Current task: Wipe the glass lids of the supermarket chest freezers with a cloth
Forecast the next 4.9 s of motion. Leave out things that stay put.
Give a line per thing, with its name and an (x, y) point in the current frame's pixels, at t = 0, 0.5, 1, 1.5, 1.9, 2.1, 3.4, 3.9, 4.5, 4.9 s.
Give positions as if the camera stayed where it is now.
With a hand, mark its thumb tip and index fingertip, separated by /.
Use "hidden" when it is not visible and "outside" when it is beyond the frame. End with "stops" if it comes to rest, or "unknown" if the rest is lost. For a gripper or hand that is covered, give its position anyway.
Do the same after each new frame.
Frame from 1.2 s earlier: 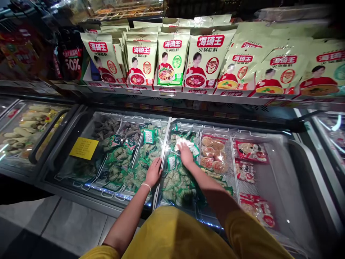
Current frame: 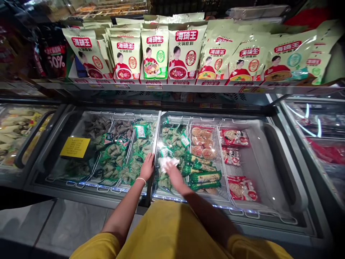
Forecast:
white cloth: (168, 164) (178, 161) (194, 169) (184, 191) (162, 193) (159, 194) (142, 171) (149, 134) (151, 118) (150, 120)
left hand: (151, 164)/(155, 154) (150, 174)/(154, 165) (147, 190)/(151, 181) (144, 204)/(150, 193) (143, 207)/(149, 196) (133, 204)/(138, 193) (117, 168)/(122, 160) (123, 151)/(126, 144) (127, 138)/(129, 131) (128, 136)/(128, 128)
right hand: (170, 171)/(164, 167) (181, 171)/(177, 161) (195, 178)/(193, 172) (187, 201)/(184, 195) (160, 207)/(160, 196) (159, 204)/(157, 195) (144, 177)/(141, 173) (152, 138)/(150, 135) (153, 120)/(152, 118) (148, 126)/(148, 123)

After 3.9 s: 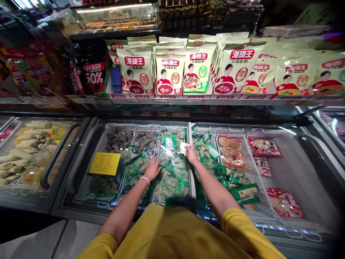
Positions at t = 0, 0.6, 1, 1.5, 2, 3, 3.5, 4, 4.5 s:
white cloth: (184, 148) (183, 130) (183, 133) (174, 125) (183, 125) (172, 168) (170, 192) (179, 203) (171, 197)
left hand: (159, 168)/(161, 160) (161, 153)/(162, 144) (162, 150)/(159, 141) (163, 153)/(159, 142) (163, 153)/(159, 141) (156, 183)/(154, 170) (152, 203)/(153, 189) (145, 215)/(147, 199) (130, 210)/(134, 196)
right hand: (188, 152)/(184, 149) (186, 132)/(183, 131) (181, 139)/(180, 136) (173, 127)/(172, 123) (180, 127)/(179, 123) (173, 177)/(166, 170) (173, 201)/(166, 193) (181, 217)/(173, 205) (168, 211)/(164, 197)

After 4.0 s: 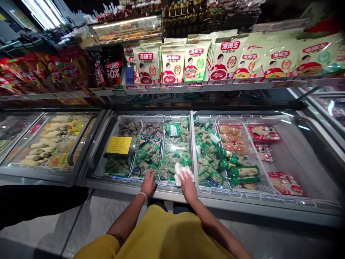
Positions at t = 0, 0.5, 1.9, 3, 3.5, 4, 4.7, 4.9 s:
white cloth: (183, 173) (176, 169) (171, 151) (177, 132) (176, 124) (179, 120) (175, 115) (156, 113)
left hand: (154, 182)/(156, 171) (141, 179)/(145, 169) (130, 167)/(133, 159) (146, 143)/(149, 136) (148, 139)/(149, 131) (148, 137)/(148, 129) (142, 135)/(141, 127) (143, 136)/(142, 127)
right hand: (185, 184)/(178, 175) (174, 180)/(170, 169) (173, 158)/(168, 151) (176, 138)/(173, 132) (174, 130)/(172, 124) (177, 124)/(176, 119) (172, 119)/(173, 114) (154, 118)/(153, 113)

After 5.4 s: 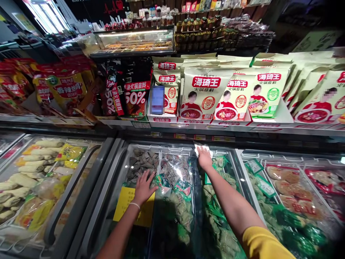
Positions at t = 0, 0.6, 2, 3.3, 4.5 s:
white cloth: (202, 150) (173, 149) (197, 208) outside outside
left hand: (156, 186)/(154, 172) (153, 187)/(153, 172) (143, 238)/(151, 222) outside outside/(89, 257)
right hand: (202, 155)/(198, 147) (174, 155)/(169, 149) (196, 221)/(189, 203) outside outside

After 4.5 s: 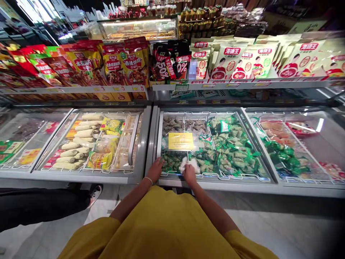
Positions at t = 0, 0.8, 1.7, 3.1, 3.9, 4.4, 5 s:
white cloth: (190, 166) (169, 168) (180, 142) (174, 126) (166, 124) (172, 116) (170, 111)
left hand: (159, 169)/(164, 162) (159, 167)/(163, 157) (160, 155)/(161, 147) (161, 132)/(163, 127) (161, 125)/(163, 121) stops
right hand: (186, 170)/(184, 167) (172, 174)/(167, 171) (182, 145)/(179, 143) (179, 129)/(175, 124) (172, 127)/(167, 123) (175, 117)/(172, 114) (173, 114)/(171, 109)

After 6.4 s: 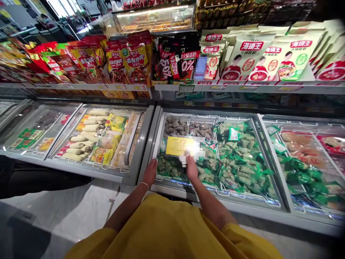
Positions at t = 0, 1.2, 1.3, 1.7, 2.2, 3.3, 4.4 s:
white cloth: (191, 154) (151, 163) (150, 160) (131, 150) (127, 168) (120, 156) (119, 144)
left hand: (154, 169)/(159, 161) (131, 166)/(136, 159) (123, 162)/(128, 156) (112, 166)/(117, 159) (108, 172)/(113, 165) (97, 156)/(104, 151) (93, 152)/(100, 146)
right hand: (189, 165)/(186, 157) (154, 165)/(151, 164) (153, 161)/(151, 159) (134, 151)/(133, 150) (128, 176)/(125, 171) (119, 164)/(119, 155) (115, 153)/(116, 144)

